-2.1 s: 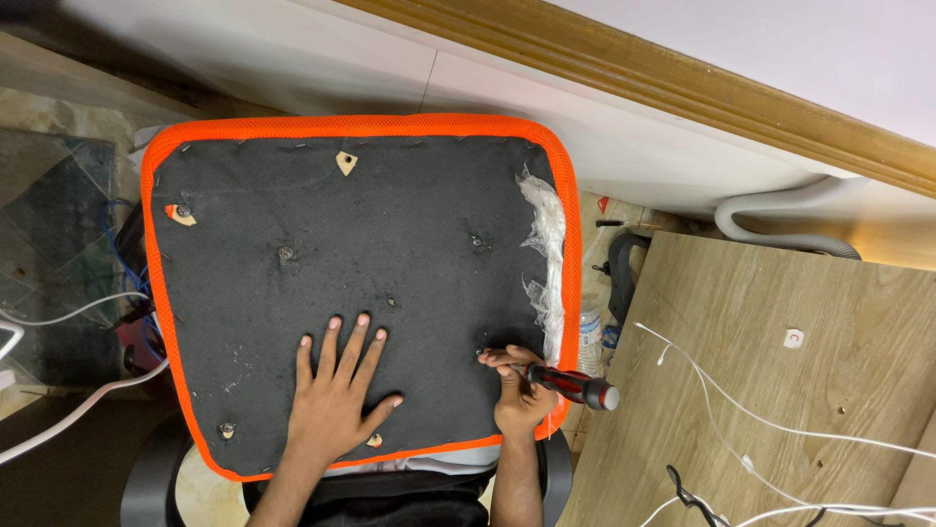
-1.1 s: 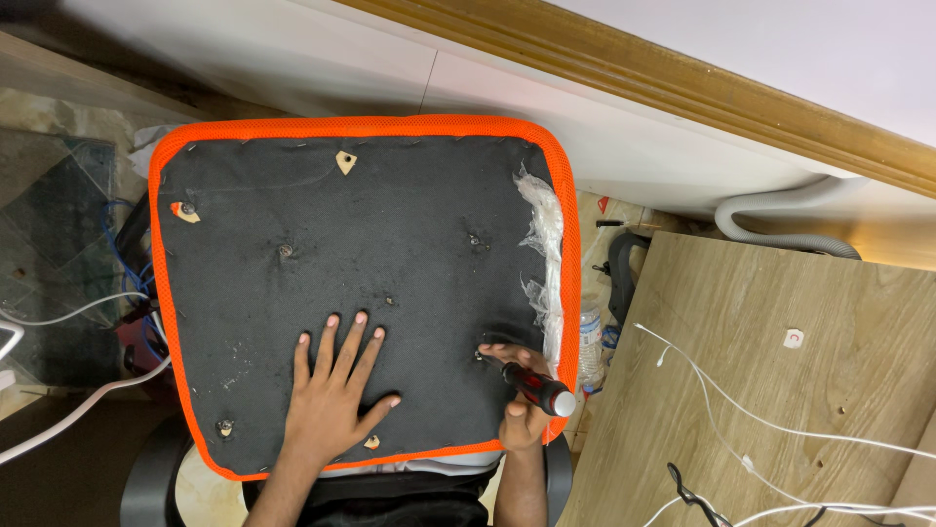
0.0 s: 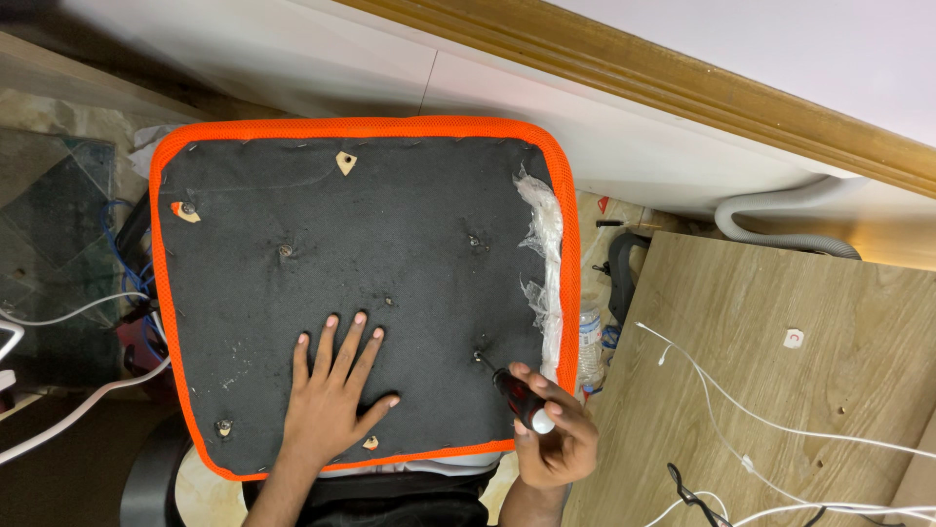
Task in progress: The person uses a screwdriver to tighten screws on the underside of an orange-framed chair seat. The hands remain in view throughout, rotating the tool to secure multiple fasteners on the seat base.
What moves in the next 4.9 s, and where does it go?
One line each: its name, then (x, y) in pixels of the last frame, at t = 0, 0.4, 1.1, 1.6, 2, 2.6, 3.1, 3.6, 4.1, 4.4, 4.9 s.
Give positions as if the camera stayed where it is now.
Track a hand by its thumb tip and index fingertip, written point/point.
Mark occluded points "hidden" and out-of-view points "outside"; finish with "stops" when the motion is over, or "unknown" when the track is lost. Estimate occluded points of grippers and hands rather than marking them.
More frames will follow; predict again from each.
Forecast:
red and black screwdriver: (518, 395) (507, 402) (508, 418) (522, 408) (549, 412) (501, 418) (506, 417) (515, 423) (503, 431) (495, 437) (507, 419)
right hand: (520, 413)/(553, 400) (490, 430)/(518, 409) (495, 438)/(495, 421) (504, 457)/(499, 418) (548, 419)/(543, 406) (508, 458)/(496, 417) (472, 450)/(480, 431) (492, 425)/(498, 422) (499, 479)/(472, 438) (466, 490)/(488, 442) (473, 443)/(497, 427)

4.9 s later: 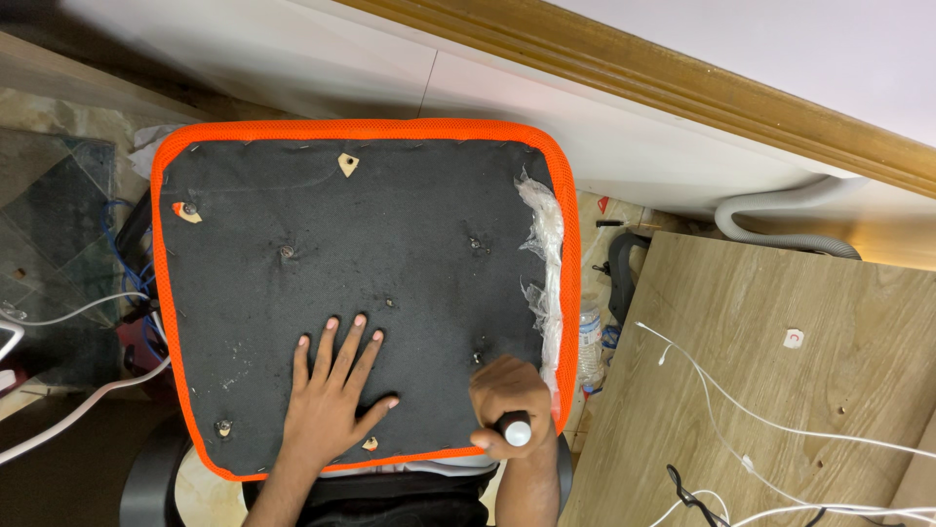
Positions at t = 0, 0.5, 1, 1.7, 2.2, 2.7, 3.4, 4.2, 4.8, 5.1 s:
red and black screwdriver: (509, 419) (522, 431) (505, 424) (495, 435) (519, 431) (522, 436) (524, 397) (566, 372) (516, 380) (530, 379)
right hand: (474, 443)/(498, 427) (515, 421)/(511, 424) (532, 464)/(473, 417) (476, 495)/(487, 452) (498, 438)/(503, 437) (508, 442)/(505, 438) (475, 361)/(486, 371) (513, 359)/(493, 344) (480, 334)/(481, 330) (497, 336)/(510, 332)

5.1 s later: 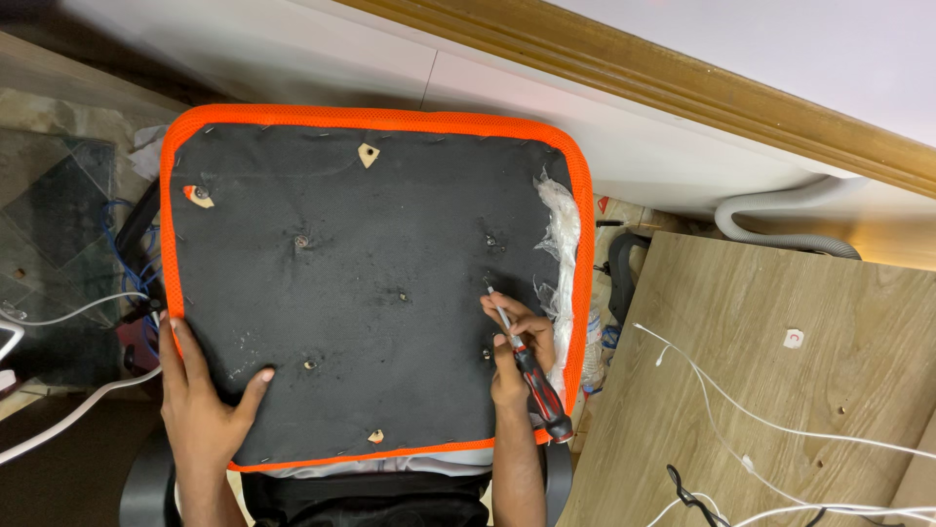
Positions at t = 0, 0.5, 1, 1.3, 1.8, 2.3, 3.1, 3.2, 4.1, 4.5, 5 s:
orange-edged black chair seat: (376, 284) (407, 273) (438, 291) (442, 291) (441, 290) (438, 290) stops
red and black screwdriver: (532, 375) (547, 379) (441, 423) (360, 411) (327, 415) (288, 429) (260, 430) (260, 441) (226, 513) (234, 523) (218, 509)
left hand: (273, 368)/(173, 317) (222, 380)/(195, 299) (258, 395)/(269, 347) (260, 393)/(268, 383) (262, 390)/(269, 378) (270, 395)/(266, 381) (260, 398)/(252, 379) (257, 392)/(257, 377) (274, 393)/(266, 378) (280, 394)/(274, 378) (281, 390)/(275, 378)
right hand: (499, 331)/(513, 328) (512, 334)/(529, 335) (376, 406)/(390, 402) (293, 402)/(311, 395) (267, 399)/(284, 390) (259, 407)/(260, 400) (246, 410)/(258, 402) (237, 413)/(250, 404) outside/(212, 501) outside/(229, 511) outside/(202, 493)

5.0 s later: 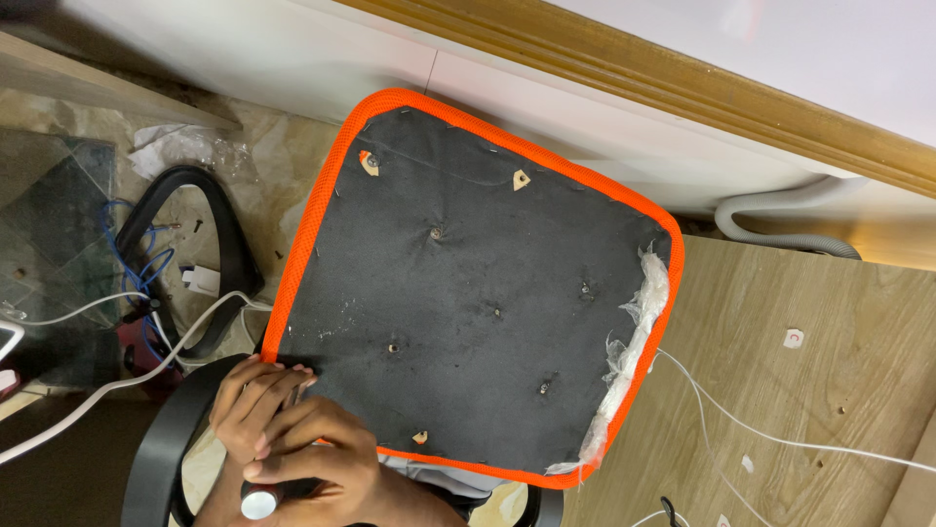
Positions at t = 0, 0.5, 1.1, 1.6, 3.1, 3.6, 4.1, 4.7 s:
orange-edged black chair seat: (464, 288) (463, 287) (456, 285) (458, 287) (439, 285) stops
red and black screwdriver: (266, 487) (257, 471) (301, 436) (271, 456) (234, 433) (252, 411) (285, 434) (269, 426)
left hand: (314, 378)/(309, 366) (296, 402)/(302, 380) (292, 386)/(279, 375) (311, 388)/(290, 339) (255, 422)/(229, 318) (254, 353)/(231, 299) (267, 350)/(245, 299) (285, 347)/(297, 301)
right hand: (239, 518)/(253, 470) (284, 483)/(248, 415) (269, 407)/(271, 386) (286, 398)/(285, 394) (262, 395)/(236, 387) (263, 398)/(259, 385) (280, 399)/(283, 391) (286, 399)/(265, 396)

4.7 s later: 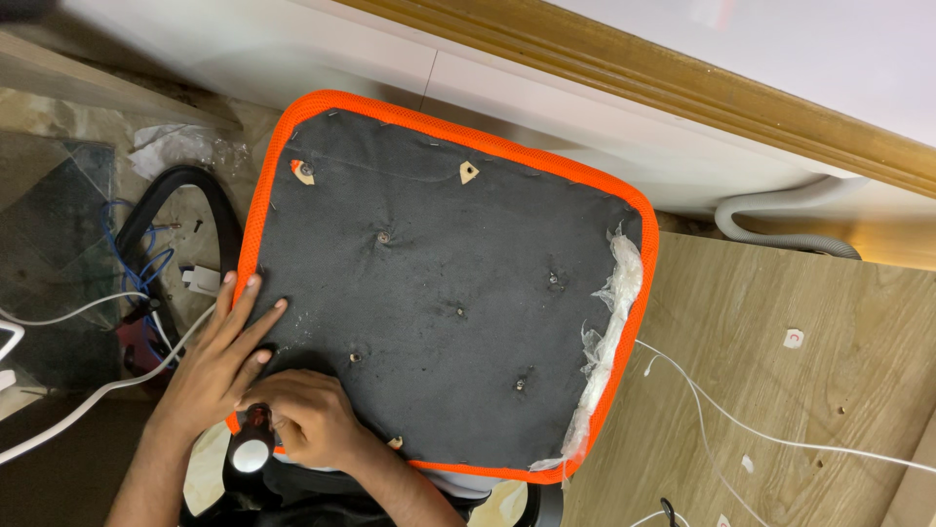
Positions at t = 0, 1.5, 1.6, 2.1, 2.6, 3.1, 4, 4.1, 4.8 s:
red and black screwdriver: (254, 433) (264, 434) (272, 413) (254, 446) (252, 456) (264, 439) (307, 430) (309, 433) (252, 452)
left hand: (272, 351)/(283, 305) (264, 344)/(268, 296) (265, 343)/(269, 296) (263, 343)/(268, 296) (251, 382)/(267, 357) (256, 405)/(256, 386) stops
right hand: (272, 405)/(250, 403) (263, 403)/(256, 403) (271, 402)/(253, 400) (267, 400)/(256, 403) (261, 404)/(241, 406) (253, 414)/(245, 398) (271, 406)/(259, 376) (275, 407)/(270, 368) (251, 409)/(260, 406)

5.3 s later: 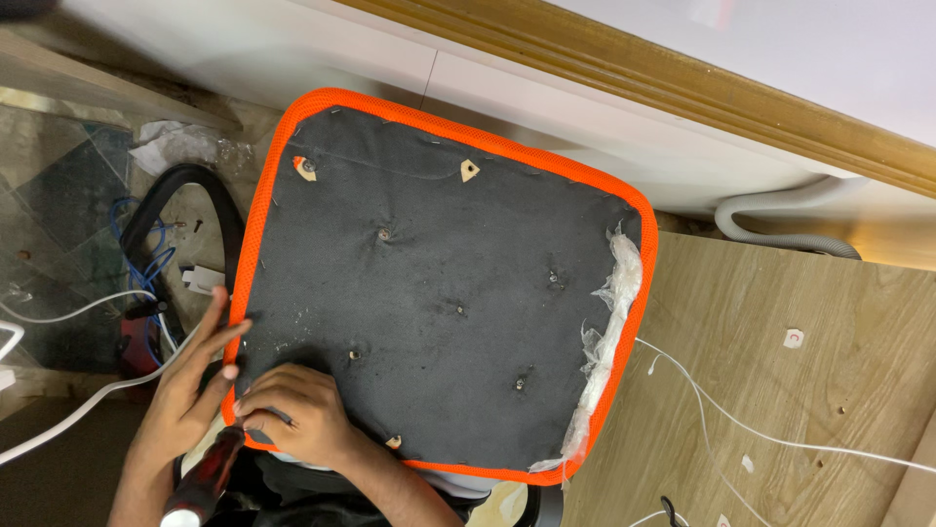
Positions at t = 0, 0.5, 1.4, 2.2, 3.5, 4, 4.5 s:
red and black screwdriver: (211, 470) (234, 457) (161, 471) (212, 447) (194, 477) (232, 461) (205, 457)
left hand: (236, 366)/(247, 322) (248, 354)/(242, 305) stops
right hand: (239, 418)/(244, 410) (256, 408)/(241, 400) (228, 430)/(227, 417) (241, 409)/(233, 403) (234, 422)/(230, 419) (253, 413)/(230, 410) (239, 420)/(235, 415)

